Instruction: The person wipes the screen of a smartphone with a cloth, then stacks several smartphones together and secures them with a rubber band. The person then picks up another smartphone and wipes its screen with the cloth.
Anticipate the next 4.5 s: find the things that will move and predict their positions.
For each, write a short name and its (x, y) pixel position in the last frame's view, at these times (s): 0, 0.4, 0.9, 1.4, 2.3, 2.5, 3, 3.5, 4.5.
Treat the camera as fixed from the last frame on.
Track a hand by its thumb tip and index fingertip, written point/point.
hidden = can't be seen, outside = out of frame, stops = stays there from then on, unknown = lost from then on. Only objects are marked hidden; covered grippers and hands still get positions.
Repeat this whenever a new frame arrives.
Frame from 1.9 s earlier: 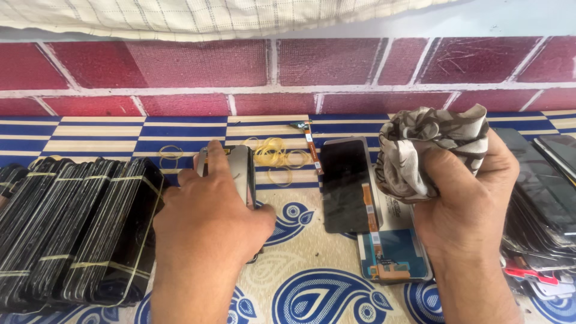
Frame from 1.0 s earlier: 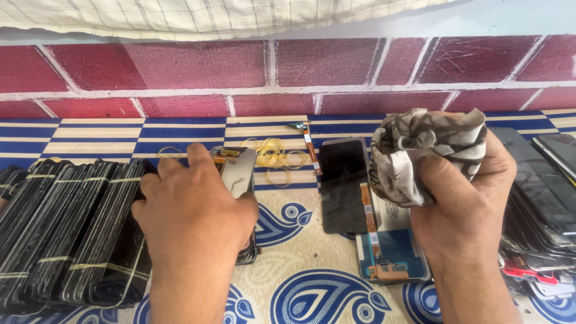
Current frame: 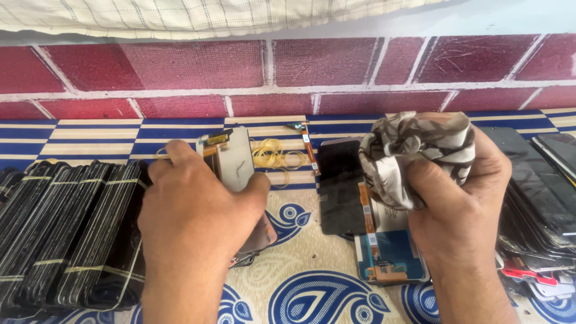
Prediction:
patterned grey and white cloth: (414, 155) (411, 157) (414, 158) (415, 159) (339, 176) (332, 178) (325, 188) (328, 188) (343, 170)
stack of silver-backed phone screens: (236, 192) (233, 203) (231, 202) (228, 202) (229, 204) (228, 204) (228, 203) (229, 202) hidden
left hand: (263, 178)/(178, 158) (261, 188)/(192, 169) (261, 205)/(190, 175) (255, 206)/(196, 164) (246, 207)/(202, 166) (247, 218)/(192, 152) (243, 217)/(197, 147) (255, 202)/(182, 165) (263, 162)/(224, 128)
right hand: (412, 160)/(420, 132) (409, 163)/(418, 134) (412, 169)/(418, 138) (411, 165)/(420, 136) (338, 180)/(337, 157) (329, 184)/(325, 164) (332, 196)/(313, 172) (334, 194)/(319, 171) (353, 177)/(350, 148)

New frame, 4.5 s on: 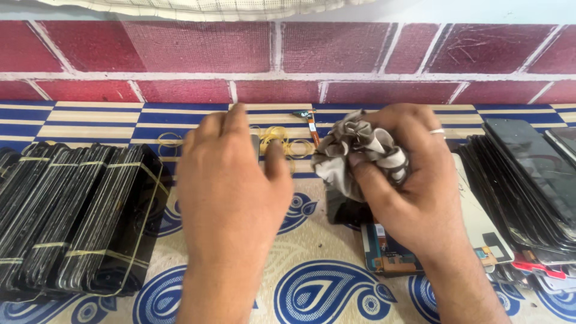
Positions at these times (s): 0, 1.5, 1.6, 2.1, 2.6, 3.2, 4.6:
patterned grey and white cloth: (357, 153) (500, 156) (510, 155) (498, 161) (497, 154) (513, 157) (465, 159)
dark glossy phone screen: (536, 166) (575, 134) outside (540, 147) (557, 165) outside hidden
left hand: (272, 143)/(232, 106) (480, 182)/(487, 139) (487, 188)/(501, 153) (486, 189)/(486, 137) (490, 184)/(504, 153) (500, 157)/(506, 95) (232, 155)/(190, 140)
right hand: (367, 160)/(366, 130) outside outside (541, 176)/(555, 136) (540, 194)/(558, 158) (557, 165)/(572, 149) (251, 178)/(249, 192)

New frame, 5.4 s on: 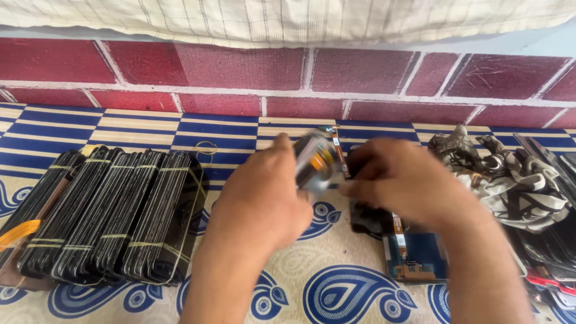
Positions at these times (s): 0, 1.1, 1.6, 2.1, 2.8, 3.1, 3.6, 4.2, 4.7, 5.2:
stack of silver-backed phone screens: (306, 171) (297, 192) (292, 191) (293, 189) (289, 190) stops
yellow rubber band: hidden hidden hidden hidden hidden hidden (322, 155) (323, 159) (318, 161) (329, 165)
left hand: (293, 195)/(279, 143) (276, 206)/(251, 159) (283, 199)/(252, 157) (283, 206)/(250, 159) (306, 208)/(300, 173) (304, 207)/(299, 174) (307, 205)/(299, 171) (318, 169)/(304, 153) (301, 175)/(302, 168) (305, 170)/(300, 167)
right hand: (342, 192)/(349, 167) (329, 207)/(326, 168) (320, 208)/(316, 165) (334, 202)/(329, 162) (361, 176)/(349, 140) (342, 157)/(330, 150) (331, 154)/(326, 150) (334, 154)/(330, 151) (341, 153)/(332, 167) (342, 174)/(307, 154)

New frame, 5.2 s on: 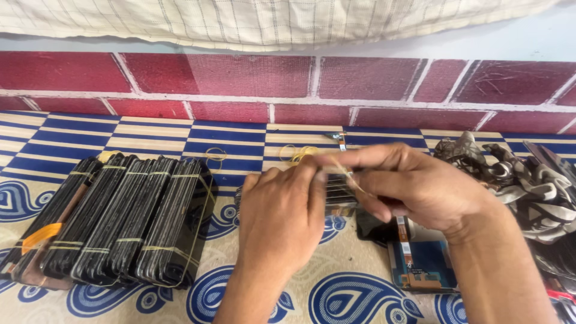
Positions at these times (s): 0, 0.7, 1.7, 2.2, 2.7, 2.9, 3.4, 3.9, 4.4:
stack of silver-backed phone screens: (300, 198) (300, 199) (313, 196) (318, 189) (328, 184) (322, 194) (320, 200) (338, 193) (306, 170)
yellow rubber band: (340, 171) (353, 199) (345, 224) (372, 174) (387, 202) (389, 199) (370, 197) (348, 193) (304, 164)
left hand: (316, 176)/(312, 173) (309, 223)/(307, 183) (322, 210)/(315, 181) (323, 183)/(324, 162) (337, 204)/(333, 160) (313, 215)/(337, 166) (327, 208)/(348, 173) (334, 211)/(340, 165) (292, 184)/(291, 137)
right hand: (353, 180)/(319, 160) (343, 253)/(346, 147) (397, 293)/(380, 254) outside/(402, 167) (424, 238)/(373, 160) (408, 231)/(367, 159) (356, 241)/(352, 162) (361, 229)/(369, 159) (331, 220)/(336, 179)

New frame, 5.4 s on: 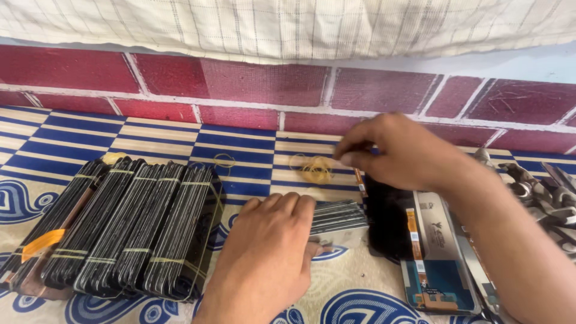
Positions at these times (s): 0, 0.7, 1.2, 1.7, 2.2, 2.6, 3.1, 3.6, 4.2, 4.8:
stack of silver-backed phone screens: (311, 223) (314, 226) (314, 226) (314, 226) (314, 226) (314, 226) (313, 229) (328, 224) (328, 218) (343, 222)
yellow rubber band: hidden (315, 173) (310, 171) (315, 171) (321, 174) (370, 150) (349, 238) (360, 238) (344, 231) (351, 231)
left hand: (313, 248)/(307, 209) (303, 180)/(295, 166) (311, 172)/(302, 166) (303, 175)/(301, 178) (317, 182)/(310, 181) (342, 224)/(322, 216) (322, 252)/(310, 228) (335, 249)/(326, 221) (338, 243)/(325, 223) (351, 246)/(342, 223)
right hand: (349, 163)/(339, 156) (327, 172)/(322, 166) (320, 173)/(320, 166) (342, 160)/(327, 174) (347, 180)/(316, 180) (353, 184)/(370, 121) (345, 302)/(350, 177) (352, 288)/(362, 185) (364, 282)/(370, 175) (373, 288)/(379, 172)

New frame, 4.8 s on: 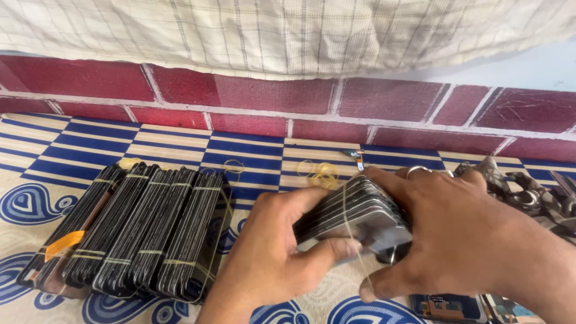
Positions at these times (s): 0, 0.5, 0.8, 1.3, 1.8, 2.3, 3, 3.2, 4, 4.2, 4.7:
stack of silver-backed phone screens: (344, 225) (344, 219) (327, 213) (320, 202) (330, 196) (345, 230) (354, 234) (351, 233) (333, 227) (324, 231) (328, 233)
yellow rubber band: hidden (319, 269) (315, 257) (319, 242) hidden hidden hidden hidden hidden hidden hidden
yellow rubber band: (353, 234) (356, 241) (372, 215) (369, 188) (366, 212) (387, 216) (374, 229) (366, 229) (351, 228) (342, 231) (348, 231)
left hand: (352, 249)/(344, 226) (344, 224)/(339, 207) (326, 196)/(328, 192) (320, 181)/(322, 178) (347, 212)/(335, 196) (347, 251)/(350, 207) (351, 253)/(351, 222) (348, 253)/(352, 218) (330, 239)/(338, 212) (323, 250)/(328, 224) (334, 251)/(335, 221)
right hand: (375, 289)/(381, 176) (402, 312)/(382, 259) (498, 286)/(455, 298) (511, 225)/(394, 183) (466, 221)/(371, 196) (446, 235)/(382, 204) (365, 272)/(361, 206) (358, 263)/(351, 202) (434, 174)/(394, 181) (447, 162)/(429, 169) (403, 199)/(392, 200)

